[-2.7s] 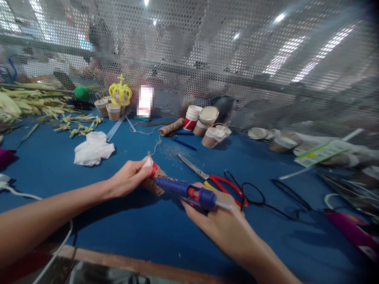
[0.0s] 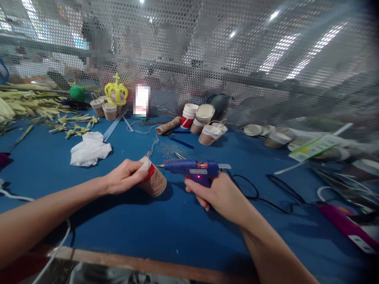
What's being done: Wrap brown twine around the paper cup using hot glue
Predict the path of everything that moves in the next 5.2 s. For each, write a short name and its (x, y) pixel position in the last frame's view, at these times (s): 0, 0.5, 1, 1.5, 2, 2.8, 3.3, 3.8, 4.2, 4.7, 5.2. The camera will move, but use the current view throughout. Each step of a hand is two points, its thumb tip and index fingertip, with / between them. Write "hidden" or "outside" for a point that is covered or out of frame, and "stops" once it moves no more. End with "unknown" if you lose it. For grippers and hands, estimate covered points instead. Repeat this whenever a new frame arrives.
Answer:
twine-wrapped red and white paper cup: (153, 178) (152, 179) (153, 179) (153, 179) (153, 179) (152, 178) (154, 180) (155, 185) (156, 188) (156, 190) (156, 192)
blue hot glue gun: (194, 170) (194, 173) (194, 173) (195, 174) (195, 174) (196, 151) (198, 156) stops
brown twine strand: (153, 145) (153, 145) (153, 145) (153, 145) (153, 145) (153, 145) (153, 145) (164, 167) (166, 170) (164, 171) (162, 169)
left hand: (149, 171)/(150, 182) (148, 172)/(149, 183) (148, 172)/(148, 183) (147, 173)/(149, 183) (148, 171)/(149, 182) (149, 171)/(144, 182) (149, 175)/(143, 186) (152, 168)/(155, 180) (153, 171)/(156, 183) (153, 173)/(156, 185) (152, 178)/(155, 189)
right hand: (185, 179)/(192, 197) (186, 183)/(193, 199) (185, 183)/(193, 198) (185, 185)/(190, 198) (185, 185)/(188, 194) (194, 151)/(208, 158) (146, 147)/(138, 161) (169, 152)/(165, 158) (170, 155)/(168, 162) (166, 159)/(165, 167) (162, 163)/(161, 172)

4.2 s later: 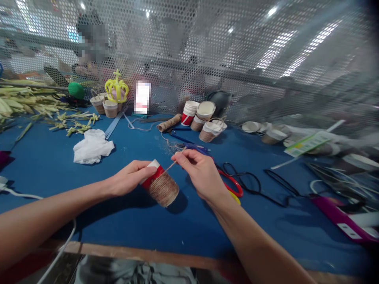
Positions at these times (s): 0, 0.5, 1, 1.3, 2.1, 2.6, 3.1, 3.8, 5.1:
twine-wrapped red and white paper cup: (161, 185) (161, 186) (162, 188) (161, 188) (157, 169) (157, 165) (157, 162) (157, 163) (157, 175)
brown twine strand: (170, 166) (168, 168) (167, 166) (165, 166) (166, 149) (155, 142) stops
left hand: (159, 168)/(161, 179) (158, 169)/(161, 181) (157, 174)/(160, 185) (156, 176)/(160, 188) (153, 156)/(159, 163) (160, 177)/(162, 162) (155, 167)/(158, 162) (153, 168)/(158, 163) (156, 164)/(155, 182)
right hand: (174, 152)/(172, 159) (171, 156)/(169, 163) (166, 160)/(166, 169) (163, 162)/(164, 170) (167, 156)/(159, 162) (164, 160)/(159, 160) (159, 175)/(161, 156) (158, 176)/(160, 158) (201, 148)/(203, 151)

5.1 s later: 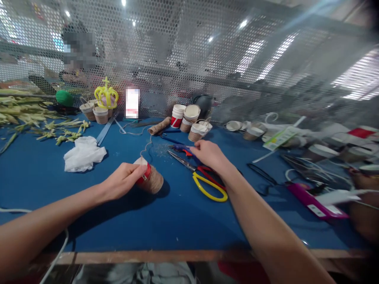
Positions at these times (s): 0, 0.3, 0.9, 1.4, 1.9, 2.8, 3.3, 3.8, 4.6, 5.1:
twine-wrapped red and white paper cup: (150, 177) (150, 176) (146, 170) stops
blue hot glue gun: (188, 150) (189, 149) (182, 163) (177, 172) (175, 176) stops
left hand: (148, 166)/(149, 184) (147, 165)/(147, 183) (143, 157)/(144, 174) (143, 157)/(147, 172) stops
right hand: (189, 149)/(191, 151) (188, 153)/(189, 154) (174, 173)/(175, 179) (171, 181)/(182, 193) (171, 182)/(174, 187) (172, 184)/(175, 190) stops

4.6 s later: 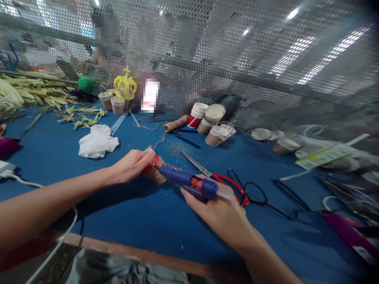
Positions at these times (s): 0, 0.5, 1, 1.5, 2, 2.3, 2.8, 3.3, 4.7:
blue hot glue gun: (192, 182) (192, 183) (195, 177) (197, 174) (197, 171) (199, 173) (196, 178) (191, 185) (196, 172)
left hand: (156, 153)/(160, 168) (155, 153)/(158, 169) (155, 156)/(155, 171) (154, 157)/(152, 174) (154, 158)/(151, 175) (154, 158)/(149, 175) (154, 156)/(151, 173) (155, 154)/(162, 169) (154, 157)/(152, 175)
right hand: (187, 186)/(188, 193) (186, 187)/(190, 194) (187, 187)/(193, 199) (188, 183)/(200, 199) (188, 177)/(199, 193) (188, 179)/(201, 196) (188, 183)/(197, 197) (185, 189)/(187, 196) (188, 180)/(195, 192)

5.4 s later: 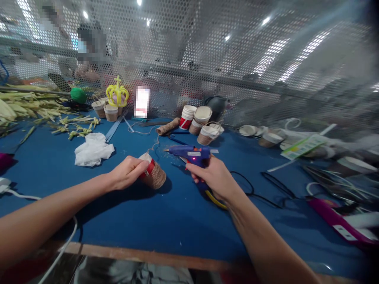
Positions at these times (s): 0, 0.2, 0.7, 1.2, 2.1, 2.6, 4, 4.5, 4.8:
twine-wrapped red and white paper cup: (153, 173) (152, 173) (152, 172) (154, 175) (155, 174) (157, 175) (158, 187) stops
blue hot glue gun: (193, 155) (196, 147) (196, 150) (200, 156) stops
brown twine strand: (155, 145) (155, 145) (155, 145) (149, 147) (157, 154) (158, 155) (162, 165) stops
left hand: (149, 161)/(141, 178) (149, 162)/(141, 177) (150, 161)/(138, 175) (153, 167)/(143, 179) (151, 165)/(142, 179) (152, 164)/(142, 179) (154, 169)/(142, 186) (152, 170)/(141, 186) (152, 171)/(142, 189)
right hand: (185, 163)/(190, 164) (193, 153)/(194, 158) (193, 149)/(195, 151) (145, 153)/(145, 155) (155, 158)/(161, 167) (158, 161)/(162, 164) (163, 168)/(161, 166) (163, 169)/(158, 168) (162, 170)/(157, 170)

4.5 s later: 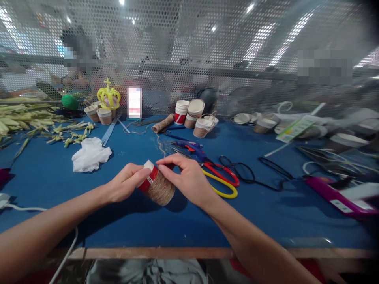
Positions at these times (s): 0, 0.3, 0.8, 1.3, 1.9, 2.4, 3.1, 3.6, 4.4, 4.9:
twine-wrapped red and white paper cup: (158, 185) (158, 186) (154, 175) (155, 164) (155, 164) (159, 154) (156, 154) (151, 162) (159, 176) (160, 178)
brown twine strand: (159, 159) (159, 161) (156, 150) (154, 143) stops
left hand: (150, 168)/(141, 186) (150, 169)/(142, 188) (146, 158)/(147, 172) (152, 171)/(153, 166) (151, 172)/(153, 166) (136, 145)/(136, 146) (140, 151)/(139, 148) (135, 140)/(137, 142) (160, 184)/(158, 172) (161, 185)/(157, 177)
right hand: (161, 166)/(156, 165) (160, 167)/(155, 168) (162, 161)/(153, 156) (154, 174)/(157, 154) (154, 175)/(156, 155) (168, 150)/(157, 153) (168, 148)/(155, 153) (154, 175)/(153, 151) (167, 156)/(158, 156) (170, 152)/(159, 156)

